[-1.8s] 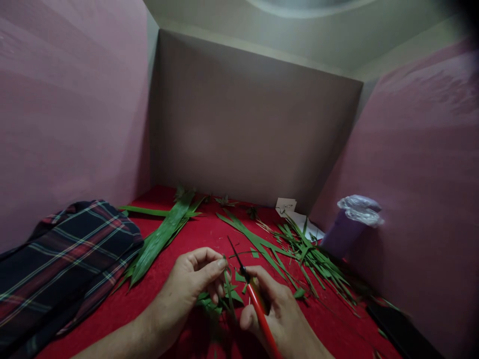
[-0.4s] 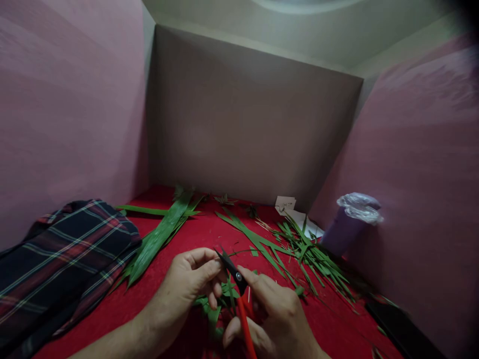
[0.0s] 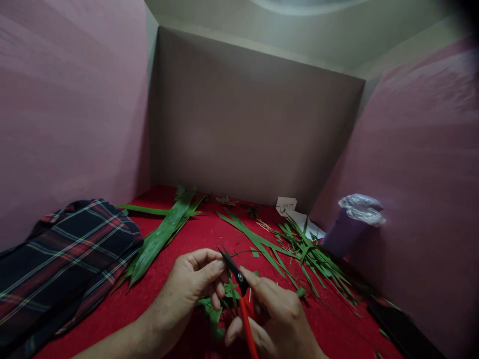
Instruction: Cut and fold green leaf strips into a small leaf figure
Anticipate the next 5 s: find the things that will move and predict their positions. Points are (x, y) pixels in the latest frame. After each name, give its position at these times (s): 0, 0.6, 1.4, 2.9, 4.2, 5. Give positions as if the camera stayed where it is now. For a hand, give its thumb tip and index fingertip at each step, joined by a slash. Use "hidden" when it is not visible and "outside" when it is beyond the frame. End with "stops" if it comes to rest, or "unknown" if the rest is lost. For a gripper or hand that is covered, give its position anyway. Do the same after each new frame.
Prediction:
scissors with red and yellow handles: (243, 290) (243, 291) (264, 269) (276, 269) (271, 270) (252, 283)
folded green leaf figure: (220, 298) (219, 298) (222, 295) (227, 293) (228, 291) (223, 291)
left hand: (228, 262)/(230, 270) (228, 262)/(229, 271) (228, 261)/(226, 276) (235, 270)/(232, 282) (231, 267)/(227, 279) (227, 258)/(224, 271)
right hand: (237, 311)/(241, 270) (240, 309)/(242, 269) (273, 277)/(268, 270) (239, 294)/(240, 314) (281, 278)/(275, 275) (244, 320)/(245, 274)

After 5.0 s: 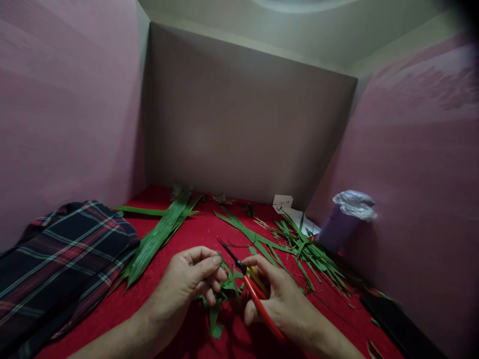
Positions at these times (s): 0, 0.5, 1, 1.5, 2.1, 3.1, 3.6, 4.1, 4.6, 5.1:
scissors with red and yellow handles: (249, 280) (244, 281) (241, 285) (241, 285) (253, 275) (263, 276) (264, 279) (259, 278) (249, 282) (262, 284)
folded green leaf figure: (221, 289) (218, 289) (217, 289) (217, 289) (220, 288) (235, 283) (237, 290) (229, 289) (222, 293) (229, 290)
left hand: (224, 256)/(222, 269) (221, 253)/(219, 262) (220, 255)/(220, 263) (220, 253)/(220, 260) (221, 252)/(220, 263) (235, 270)/(234, 283) (239, 281)/(244, 285) (234, 269)/(234, 277) (226, 259)/(227, 270) (235, 271)/(232, 281)
right hand: (242, 316)/(242, 271) (232, 332)/(240, 277) (234, 315)/(235, 274) (241, 309)/(236, 276) (244, 291)/(244, 270) (245, 287)/(243, 267) (251, 297)/(242, 270) (241, 291)/(244, 268) (236, 310)/(243, 272) (240, 290)/(247, 271)

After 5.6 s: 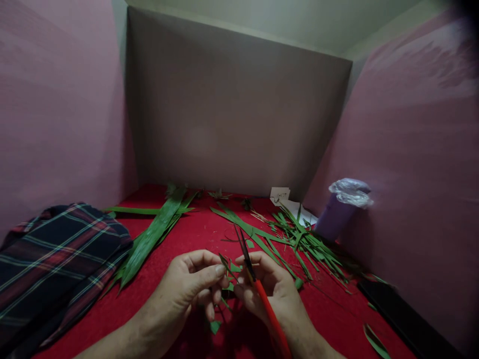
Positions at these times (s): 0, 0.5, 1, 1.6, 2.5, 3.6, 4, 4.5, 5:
scissors with red and yellow handles: (256, 281) (246, 281) (244, 287) stops
folded green leaf figure: (225, 287) (218, 289) stops
left hand: (227, 268)/(223, 274) (218, 262)/(215, 268) (216, 261)/(214, 265) (218, 257)/(215, 265) (218, 257)/(215, 265) (217, 254)/(214, 261) (218, 256)/(214, 264) (218, 257)/(213, 268) (222, 262)/(220, 276)
right hand: (234, 286)/(240, 267) (229, 309)/(239, 264) (225, 314)/(238, 281) (228, 309)/(241, 297) (231, 303)/(239, 297) (230, 302)/(237, 300) (231, 311)/(237, 303) (225, 319)/(240, 296) (227, 312)/(235, 287)

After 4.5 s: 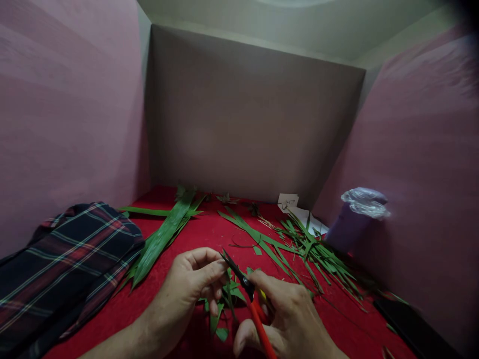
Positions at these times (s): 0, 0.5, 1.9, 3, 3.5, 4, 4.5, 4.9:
scissors with red and yellow handles: (252, 296) (253, 297) (263, 254) (282, 271) stops
folded green leaf figure: (227, 296) (229, 297) (223, 291) (216, 286) (218, 277) (219, 273) (230, 289) (234, 294)
left hand: (230, 262)/(225, 272) (233, 267)/(231, 281) (228, 257)/(224, 269) (209, 236)/(209, 243) (206, 273)/(224, 271) (212, 269)/(219, 272) (227, 284)/(230, 290) (229, 289)/(232, 300)
right hand: (235, 326)/(250, 304) (237, 319)/(245, 294) (267, 267)/(262, 263) (235, 332)/(221, 338) (240, 315)/(228, 319) (244, 293)/(239, 295) (247, 289)/(239, 278) (241, 296)/(234, 294)

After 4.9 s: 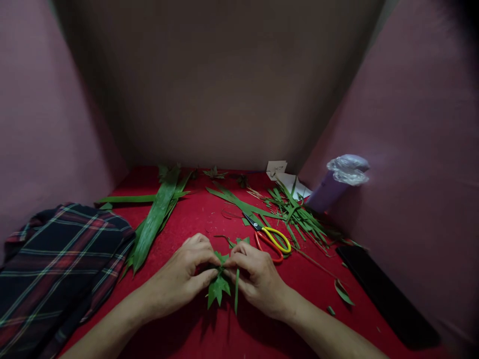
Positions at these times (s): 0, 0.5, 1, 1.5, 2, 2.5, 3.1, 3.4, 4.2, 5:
folded green leaf figure: (221, 277) (224, 279) (229, 280) (225, 323) (219, 314) (226, 308) (221, 259) (216, 237) (214, 261) (225, 253)
left hand: (218, 270)/(221, 277) (206, 251)/(213, 248) (227, 275)/(235, 262) (223, 271)/(227, 271) (199, 295)/(243, 285) (213, 275)/(239, 283) (218, 253)/(222, 255) (214, 249)/(217, 248) (225, 267)/(233, 288) (220, 244)/(229, 242)
right hand: (229, 271)/(223, 270) (232, 284)/(233, 284) (233, 284)/(234, 282) (229, 276)/(227, 277) (239, 251)/(236, 251) (245, 241)/(240, 244) (242, 248)/(239, 248) (259, 241)/(239, 242) (233, 258)/(227, 263) (238, 247)/(241, 259)

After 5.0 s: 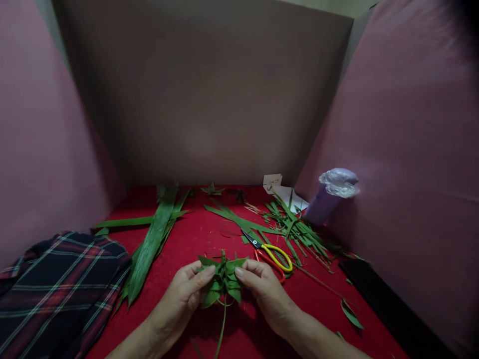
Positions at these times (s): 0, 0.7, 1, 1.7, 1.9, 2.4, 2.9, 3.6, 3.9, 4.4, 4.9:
folded green leaf figure: (223, 279) (222, 278) (230, 264) (227, 274) (226, 275) (224, 278) (224, 275) (222, 275) (210, 279) (204, 282) (201, 277)
left hand: (218, 268)/(227, 265) (216, 265)/(222, 274) (207, 259)/(204, 258) (195, 273)/(198, 266) (192, 278)/(196, 270) (209, 278)/(213, 269) (218, 286)/(219, 275) (218, 278)/(220, 279) (210, 271)/(206, 269) (208, 272)/(209, 263) (204, 272)/(206, 260)
right hand: (237, 270)/(241, 283) (235, 275)/(235, 285) (242, 263)/(250, 279) (240, 267)/(244, 280) (240, 268)/(242, 278) (238, 271)/(246, 287) (235, 276)/(238, 287) (235, 306)/(223, 300) (252, 301)/(240, 292) (253, 301)/(242, 292) (245, 294)/(231, 288)

